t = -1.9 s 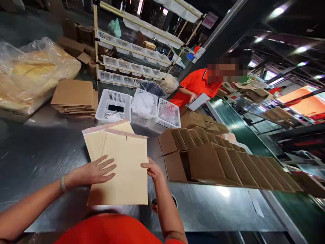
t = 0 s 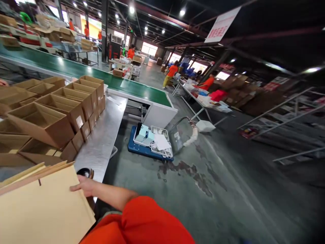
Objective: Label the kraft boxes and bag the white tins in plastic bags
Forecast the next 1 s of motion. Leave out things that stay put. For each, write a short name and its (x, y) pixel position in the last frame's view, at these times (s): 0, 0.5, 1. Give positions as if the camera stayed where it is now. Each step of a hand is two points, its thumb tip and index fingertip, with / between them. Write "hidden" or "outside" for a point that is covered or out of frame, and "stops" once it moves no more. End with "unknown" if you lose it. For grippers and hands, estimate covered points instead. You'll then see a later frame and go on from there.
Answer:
stack of yellow padded envelopes: (43, 207) (29, 229) outside
right hand: (64, 188)/(63, 185) (63, 194)/(63, 187) (50, 202)/(49, 194)

